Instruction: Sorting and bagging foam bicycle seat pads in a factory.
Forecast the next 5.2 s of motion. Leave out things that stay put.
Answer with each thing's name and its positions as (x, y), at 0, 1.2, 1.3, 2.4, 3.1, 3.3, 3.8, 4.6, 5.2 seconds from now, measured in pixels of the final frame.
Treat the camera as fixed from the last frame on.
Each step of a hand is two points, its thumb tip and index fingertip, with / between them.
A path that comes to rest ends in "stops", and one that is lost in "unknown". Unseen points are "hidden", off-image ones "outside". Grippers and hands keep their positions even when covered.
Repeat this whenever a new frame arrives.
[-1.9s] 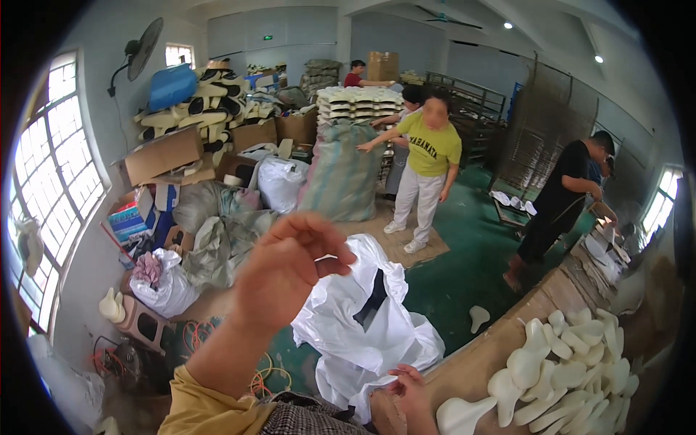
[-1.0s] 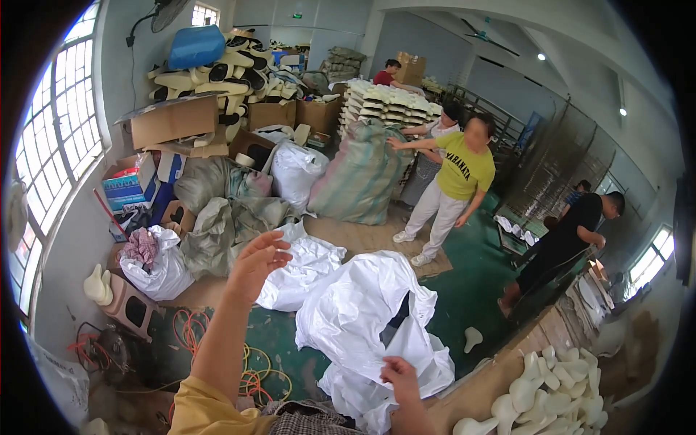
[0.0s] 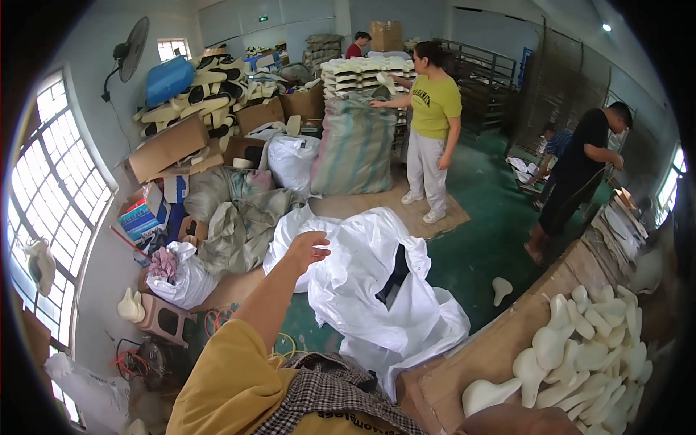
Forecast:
cream foam bicycle seat pad: (386, 80) (386, 80) (386, 80) (386, 80) (373, 136) (370, 134) (294, 109) (277, 81) (308, 69)
left hand: (321, 234)/(323, 236) (316, 239)/(319, 240) (315, 240)/(318, 242) (197, 250)/(198, 252) (244, 207)/(245, 208) (275, 175)/(277, 178) (299, 127)/(309, 134) (291, 130)/(294, 123) (310, 122)/(309, 114)

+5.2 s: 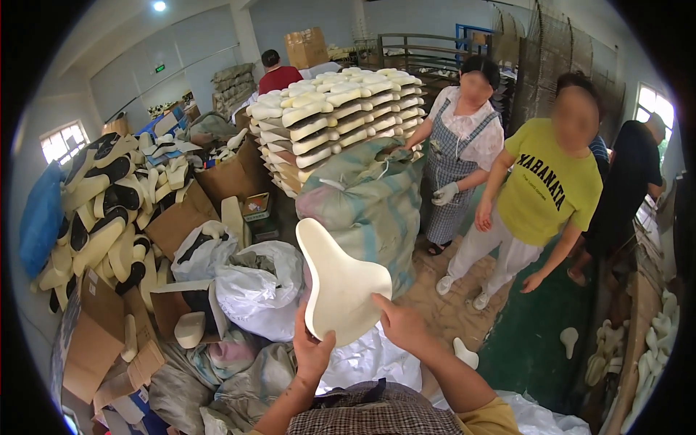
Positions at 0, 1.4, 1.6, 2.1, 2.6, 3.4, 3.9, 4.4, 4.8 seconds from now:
cream foam bicycle seat pad: (341, 287) (557, 148) (567, 149) (100, 335) (157, 276) (301, 202) (285, 203) (248, 239) (269, 243)
green striped woven sack of foam pads: (364, 207) (364, 207) (364, 207) (364, 207) (364, 207) (364, 207) (364, 207) (359, 219) (362, 223)
left hand: (333, 334)/(312, 303) (345, 317)/(328, 296) (341, 321)/(323, 298) (307, 345)/(293, 321) (292, 336)/(278, 311) (292, 299)/(267, 281) (286, 298)/(261, 280) (261, 343)/(253, 331) (270, 343)/(276, 325)
right hand: (384, 314)/(377, 294) (380, 298)/(375, 289) (379, 304)/(375, 293) (333, 338)/(329, 324) (335, 352)/(328, 339) (319, 302)/(311, 278) (316, 292)/(303, 273) (333, 205)/(346, 184) (343, 266)/(347, 258)

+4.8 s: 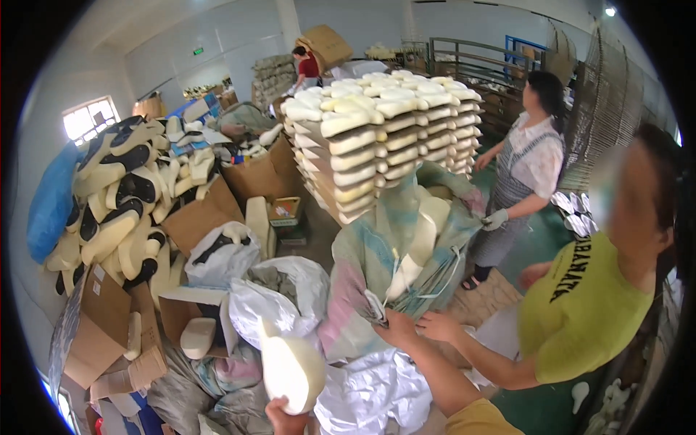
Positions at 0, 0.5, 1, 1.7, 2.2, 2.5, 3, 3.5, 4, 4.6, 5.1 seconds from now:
cream foam bicycle seat pad: (290, 370) (361, 391) outside outside hidden hidden hidden hidden hidden hidden hidden
green striped woven sack of foam pads: (400, 261) (425, 283) (414, 328) outside outside outside hidden hidden hidden hidden hidden
left hand: (281, 402)/(289, 378) (330, 406)/(353, 380) outside outside unknown
right hand: (375, 326)/(382, 316) (374, 423)/(370, 414) (400, 417)/(403, 411) outside unknown

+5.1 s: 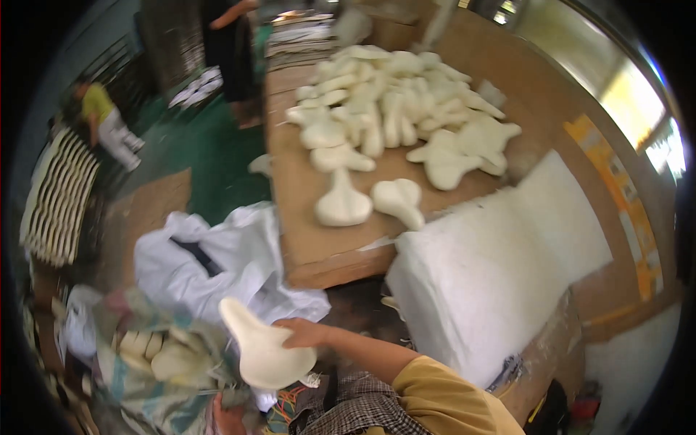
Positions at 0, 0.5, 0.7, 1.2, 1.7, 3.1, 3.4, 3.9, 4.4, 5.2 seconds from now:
cream foam bicycle seat pad: (266, 350) (515, 243) (540, 242) stops
left hand: (222, 406)/(220, 394) (211, 364)/(204, 360) (207, 390)/(206, 391) (217, 412)/(217, 414) (194, 430)/(187, 431) (184, 373)/(172, 370) (186, 380)/(174, 375) (192, 390)/(181, 386) (224, 303)/(217, 297) (326, 225)/(298, 212)
right hand: (287, 349)/(273, 328) (529, 253)/(536, 249) (550, 252)/(560, 252) (417, 252)/(420, 239) (291, 257)/(287, 248) (335, 209)/(339, 191) (344, 199)/(346, 190) (352, 199)/(347, 192) (351, 223)/(362, 219) (364, 239)/(372, 212)

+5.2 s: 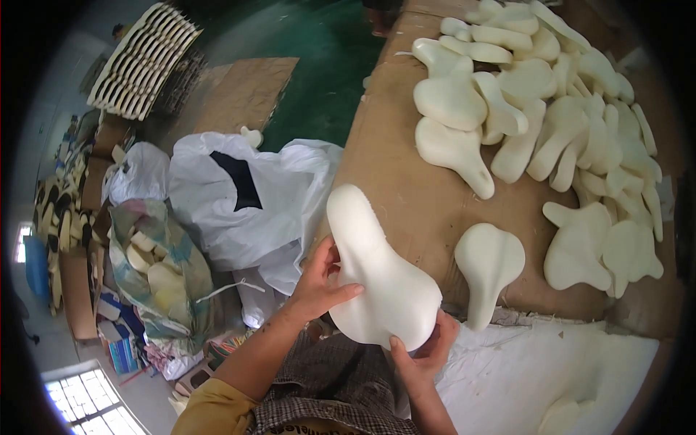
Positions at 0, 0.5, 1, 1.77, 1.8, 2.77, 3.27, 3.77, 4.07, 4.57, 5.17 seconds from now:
cream foam bicycle seat pad: (381, 277) (360, 283) (396, 257) (404, 257) (404, 258) (436, 222) (399, 230) stops
bunch of cream and yellowish foam seat pads: hidden hidden hidden hidden hidden hidden (172, 276) (173, 279) (176, 288) (131, 277) outside
left hand: (360, 289)/(342, 233) (356, 288)/(332, 235) (304, 307)/(291, 286) (288, 328)/(281, 315) (290, 328)/(283, 316) (405, 256)/(402, 246) (175, 285)/(171, 281) (170, 310)/(162, 298) (167, 303)/(173, 299) (125, 300)/(114, 283) outside
right hand: (393, 340)/(437, 311) (400, 331)/(438, 303) (424, 249)/(456, 230) (407, 235)/(440, 210) (408, 233)/(439, 209) (466, 203)/(472, 191) (187, 286)/(187, 274) (195, 260)/(208, 244) (190, 305)/(198, 290) (154, 312)/(158, 294) outside

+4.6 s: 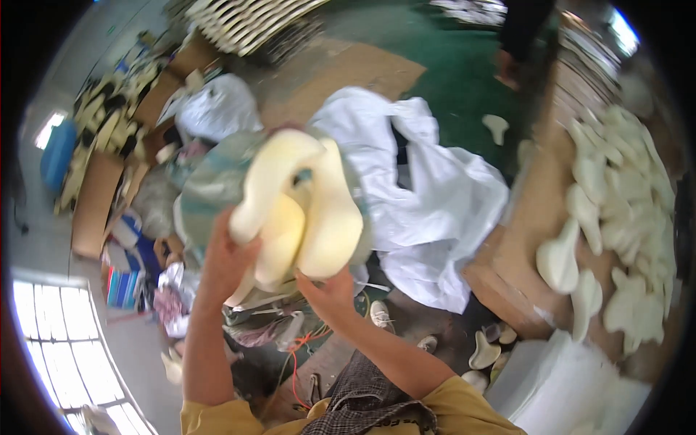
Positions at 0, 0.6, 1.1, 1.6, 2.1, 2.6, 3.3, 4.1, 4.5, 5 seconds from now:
bunch of cream and yellowish foam seat pads: (296, 212) (599, 434) (601, 414) hidden hidden hidden hidden (622, 412) hidden hidden
bunch of cream foam seat pads: hidden hidden hidden (261, 259) (261, 259) (274, 259) (239, 240) hidden hidden hidden
left hand: (259, 241)/(243, 208) outside/(609, 410) (507, 271)/(505, 248) (237, 240)/(232, 236) (261, 263)/(260, 245) (274, 263)/(280, 245) (184, 277)/(155, 259) unknown
right hand: (300, 273)/(317, 250) outside (606, 393)/(611, 387) (299, 216)/(304, 201) (301, 242)/(300, 216) (306, 275)/(301, 245) (320, 270)/(324, 226) outside (561, 346)/(565, 338) (327, 222)/(335, 210)

